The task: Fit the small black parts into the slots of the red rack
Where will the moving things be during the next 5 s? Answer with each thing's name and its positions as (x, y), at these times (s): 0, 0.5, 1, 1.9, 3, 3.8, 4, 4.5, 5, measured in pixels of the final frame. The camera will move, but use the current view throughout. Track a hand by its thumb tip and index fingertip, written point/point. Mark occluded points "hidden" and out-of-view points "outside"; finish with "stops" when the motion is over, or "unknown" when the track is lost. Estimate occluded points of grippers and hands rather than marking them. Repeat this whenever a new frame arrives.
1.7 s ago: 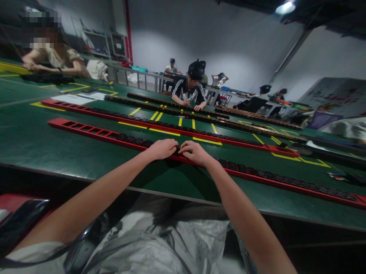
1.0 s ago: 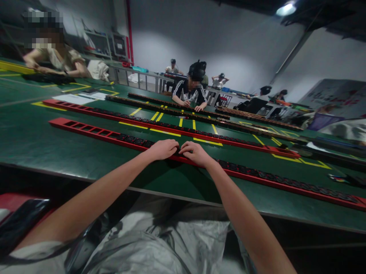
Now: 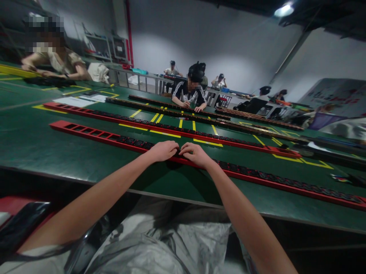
left hand: (177, 149)/(177, 151) (177, 149)/(178, 151) (177, 149)/(178, 151) (177, 149)/(178, 151) (177, 149)/(178, 151) (178, 155)/(179, 153) (177, 156)/(179, 153) (180, 160)/(179, 153) (183, 164)/(181, 154)

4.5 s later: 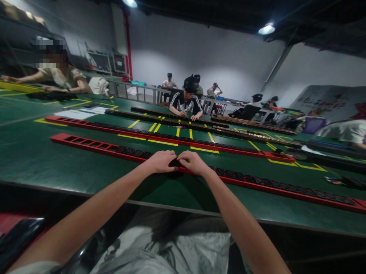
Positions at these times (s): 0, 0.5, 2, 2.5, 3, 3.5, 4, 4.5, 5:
long red slotted rack: (198, 168) (198, 168) (198, 168) (199, 170) (197, 169) (182, 168) stops
left hand: (177, 169)/(176, 161) (180, 172)/(178, 162) (176, 171)/(176, 163) (177, 171)/(176, 163) (176, 170)/(174, 161) (161, 168)/(161, 159) (167, 170)/(168, 162) (169, 169)/(164, 162) (169, 169)/(165, 162)
right hand: (180, 161)/(176, 162) (183, 158)/(180, 160) (183, 158)/(181, 161) (183, 158)/(180, 161) (183, 158)/(181, 160) (184, 158)/(181, 160) (185, 157)/(182, 159) (172, 167)/(168, 164) (172, 167)/(168, 164)

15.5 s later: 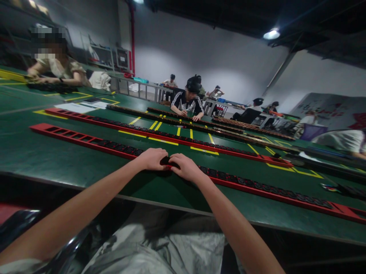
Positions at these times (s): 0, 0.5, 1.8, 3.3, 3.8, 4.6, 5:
long red slotted rack: (181, 169) (181, 169) (181, 169) (176, 165) (175, 166) stops
left hand: (170, 168)/(165, 161) (170, 168)/(165, 161) (170, 168)/(165, 161) (159, 164)/(157, 156) (163, 166)/(164, 159) stops
right hand: (172, 167)/(168, 163) (172, 168)/(168, 163) (171, 167)/(167, 163) (177, 165)/(175, 158) (173, 168)/(170, 159) stops

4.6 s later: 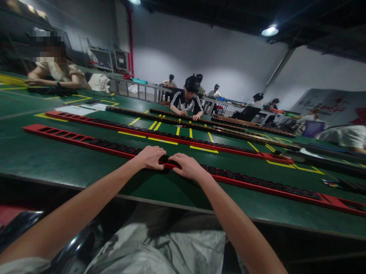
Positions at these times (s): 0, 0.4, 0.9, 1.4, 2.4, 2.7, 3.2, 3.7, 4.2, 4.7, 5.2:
left hand: (164, 166)/(163, 158) (165, 166)/(163, 158) (164, 166)/(164, 158) (165, 166)/(163, 158) (164, 165)/(163, 158) (166, 166)/(164, 158) (167, 164)/(164, 157) (167, 162)/(167, 155) (167, 159)/(168, 154) (167, 157)/(168, 155) (166, 155)/(166, 155)

